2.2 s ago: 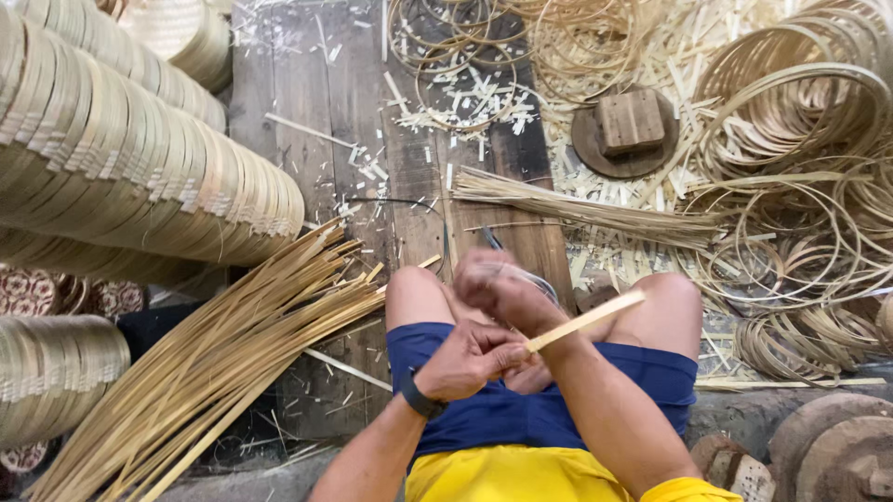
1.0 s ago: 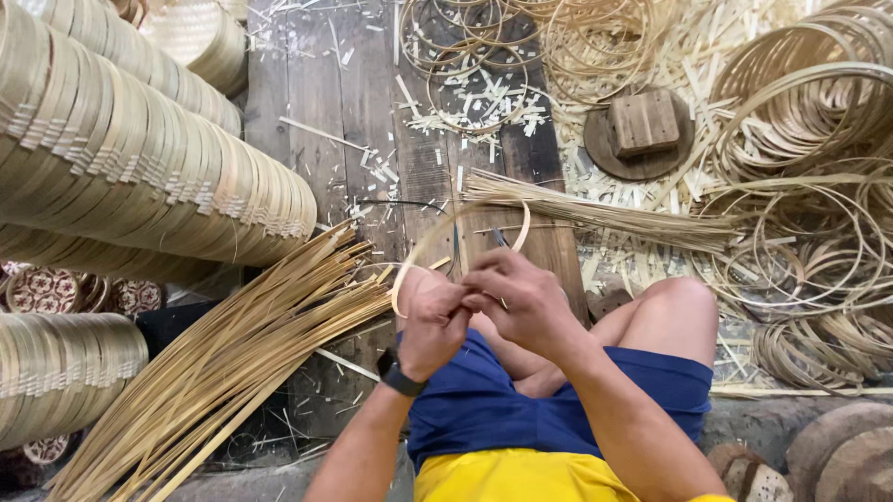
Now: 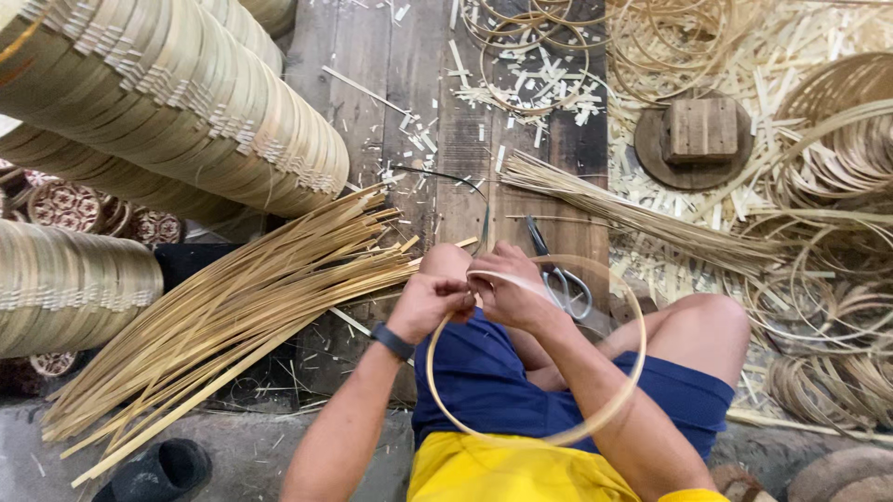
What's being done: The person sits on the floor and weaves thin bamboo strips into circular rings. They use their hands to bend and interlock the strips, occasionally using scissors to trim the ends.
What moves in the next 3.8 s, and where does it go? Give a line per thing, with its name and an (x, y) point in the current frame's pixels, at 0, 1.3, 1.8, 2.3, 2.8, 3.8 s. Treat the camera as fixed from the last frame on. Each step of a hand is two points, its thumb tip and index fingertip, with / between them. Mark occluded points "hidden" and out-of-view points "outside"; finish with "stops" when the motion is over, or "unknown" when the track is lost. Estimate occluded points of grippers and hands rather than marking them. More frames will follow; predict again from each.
flat bamboo strip for a ring: (536, 350) (454, 332) (495, 312) (490, 260) (513, 262) (518, 284)
left hand: (472, 296)/(477, 294) (494, 267)/(502, 280) (473, 245)/(476, 251) (432, 242)/(428, 238) (469, 265)/(468, 249) (491, 256)/(486, 263)
right hand: (480, 288)/(479, 287) (512, 275)/(518, 275) (550, 271)/(544, 256) (549, 260)/(564, 247) (511, 317)/(525, 334) (550, 264)/(547, 253)

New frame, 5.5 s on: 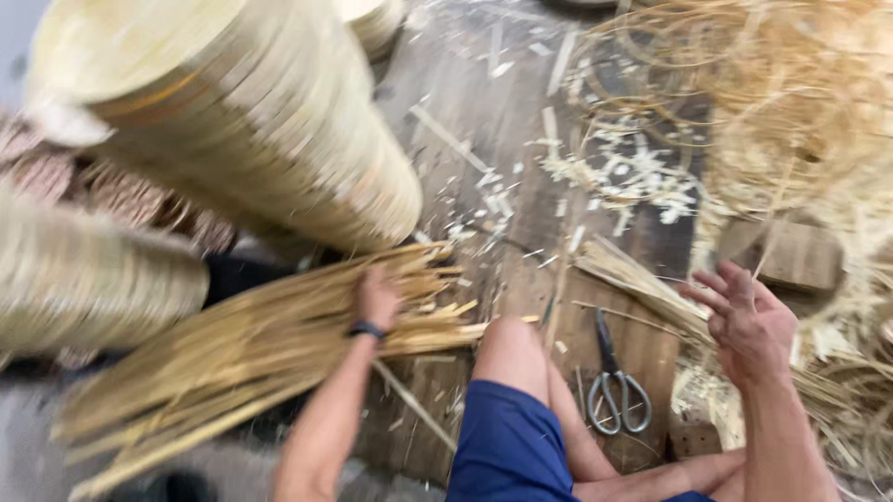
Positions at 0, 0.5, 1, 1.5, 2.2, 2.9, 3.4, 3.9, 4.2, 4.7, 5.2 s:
flat bamboo strip for a ring: hidden hidden (423, 367) (578, 368) (556, 392) (522, 386) (518, 385) (591, 326) (586, 323) (600, 345) (615, 348)
thin pale binding strip: (770, 230) (590, 389) (627, 374) outside (848, 387) (536, 419) (545, 437) (606, 385) (600, 379) (578, 330) (586, 345)
left hand: (401, 273)/(384, 260) (363, 284)/(370, 278) (554, 364)/(556, 351) (344, 372)/(344, 370) (304, 313)/(277, 293) (542, 359)/(534, 368) (545, 369)/(540, 382) (558, 364)/(574, 365) (550, 362)/(562, 369) (570, 388)/(576, 398) (577, 381)/(586, 384)
right hand: (713, 282)/(695, 282) (574, 347)/(569, 345) (612, 353)/(605, 343) outside (787, 353)/(837, 329) (591, 387)/(553, 376) (587, 392)/(574, 387) (625, 381)/(627, 377) (620, 389)/(621, 386) (566, 348)/(570, 346) (597, 389)/(606, 382)

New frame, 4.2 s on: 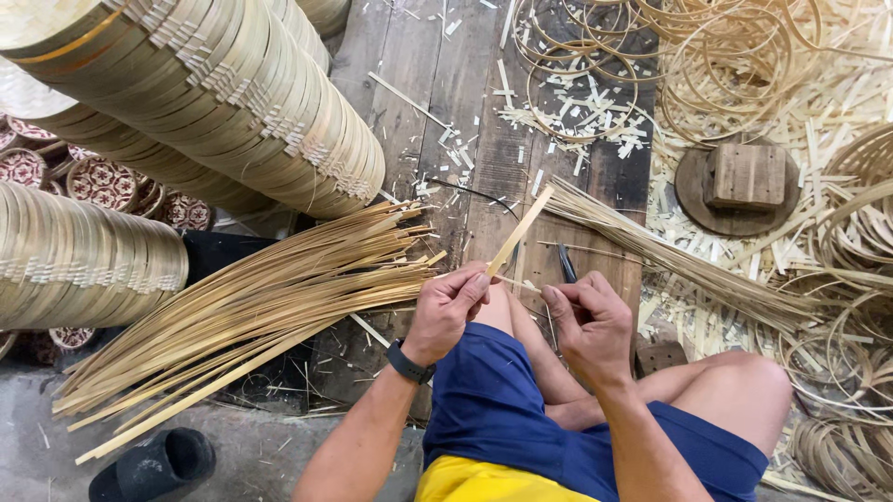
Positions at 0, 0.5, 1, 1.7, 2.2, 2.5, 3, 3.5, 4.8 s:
flat bamboo strip for a ring: (515, 238) (533, 260) (540, 256) (593, 312) (541, 258) (592, 340) (544, 263) (540, 303) (536, 271)
thin pale binding strip: (527, 286) (513, 250) (505, 249) hidden hidden hidden (519, 326) hidden hidden
left hand: (484, 278)/(498, 285) (505, 300)/(513, 310) (515, 297)/(525, 299) (534, 330)/(542, 330) (513, 288)/(516, 300) (532, 345)/(539, 350) (505, 295)/(508, 300) (502, 314)/(510, 308) (500, 310)/(501, 306)
right hand: (545, 291)/(547, 291) (504, 268)/(508, 266) (518, 289)/(525, 280) (533, 295)/(537, 299) (543, 320)/(546, 316) (536, 294)/(536, 304) (532, 329)/(524, 331) (530, 325)/(532, 312) (529, 309)/(530, 305)

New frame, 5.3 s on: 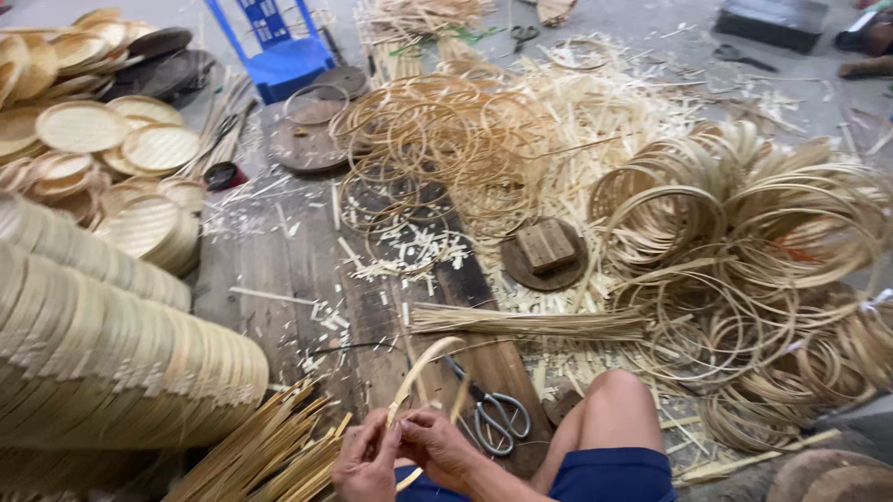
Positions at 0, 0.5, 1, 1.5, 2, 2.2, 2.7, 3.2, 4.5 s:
flat bamboo strip for a ring: (426, 407) (438, 430) (386, 477) (408, 482) (394, 482) (400, 485) (405, 489) (382, 366) (368, 345)
left hand: (396, 429)/(385, 414) (394, 452)/(402, 453) (405, 400)/(411, 402) (398, 390)/(416, 401) (406, 390)/(416, 398) (407, 392)/(420, 400) (408, 397)/(424, 403) (352, 379)/(344, 371) (395, 402)/(392, 392)
right hand: (400, 421)/(391, 423) (399, 442)/(395, 441) (420, 385)/(425, 383) (413, 394)/(417, 389) (416, 399)/(421, 396) (419, 401)/(425, 401) (421, 411)/(421, 405) (485, 352)/(472, 362) (433, 436)/(445, 438)

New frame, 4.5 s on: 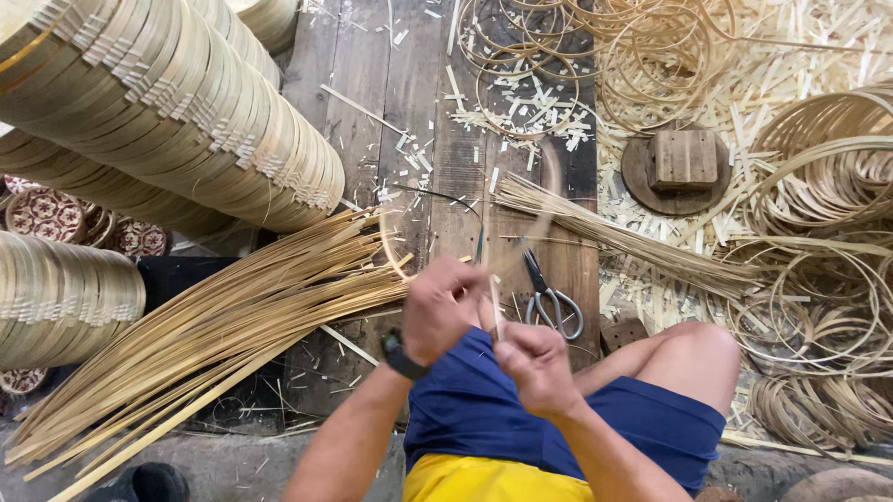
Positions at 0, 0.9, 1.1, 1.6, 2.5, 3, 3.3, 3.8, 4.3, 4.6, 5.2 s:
flat bamboo strip for a ring: (469, 216) (553, 365) (560, 368) (530, 339) hidden hidden hidden hidden hidden hidden hidden
flat bamboo strip for a ring: hidden hidden hidden hidden hidden (511, 279) (526, 299) (504, 223) (479, 317) (430, 295) (441, 296)
left hand: (478, 283)/(480, 273) (496, 228)/(495, 288) (500, 237)/(498, 290) (467, 273)/(473, 293) (369, 269)/(375, 259) (370, 308)/(369, 304) (287, 338)/(288, 336) (213, 236)/(176, 230) (294, 241)/(306, 234) (423, 262)/(425, 275) (450, 272)/(453, 289)
right hand: (504, 328)/(515, 335) (501, 285)/(506, 273) (510, 281)/(515, 266) (559, 271)/(559, 268) (499, 299)/(496, 287) (773, 258)/(763, 259) (809, 268)/(812, 271) (743, 190)/(751, 174) (623, 197)/(615, 192) (488, 277)/(462, 268) (499, 273)/(464, 263)

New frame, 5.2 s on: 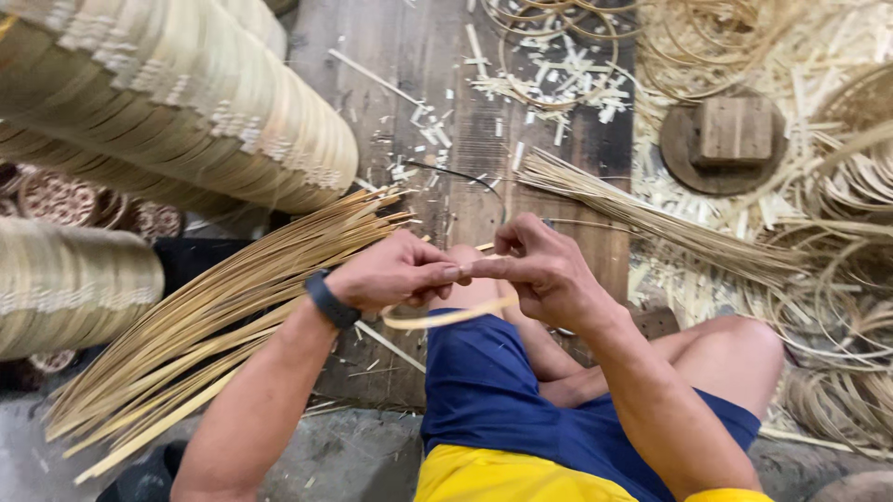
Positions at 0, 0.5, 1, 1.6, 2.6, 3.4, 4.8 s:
flat bamboo strip for a ring: (449, 296) (424, 201) (398, 207) (463, 179) (518, 274) (589, 302) (608, 306)
thin pale binding strip: hidden hidden hidden (524, 226) (530, 290) hidden hidden
left hand: (459, 268)/(463, 286) (355, 219)/(375, 226) (344, 232)/(361, 233) (441, 227)/(452, 227) (530, 313)/(530, 309) (526, 337)/(527, 348) (532, 339)/(540, 349)
right hand: (512, 272)/(473, 263) (593, 152)/(594, 153) (511, 137)/(512, 135) (483, 234)/(483, 229) (540, 305)/(547, 289) (530, 298)/(533, 296) (556, 309)/(549, 314)

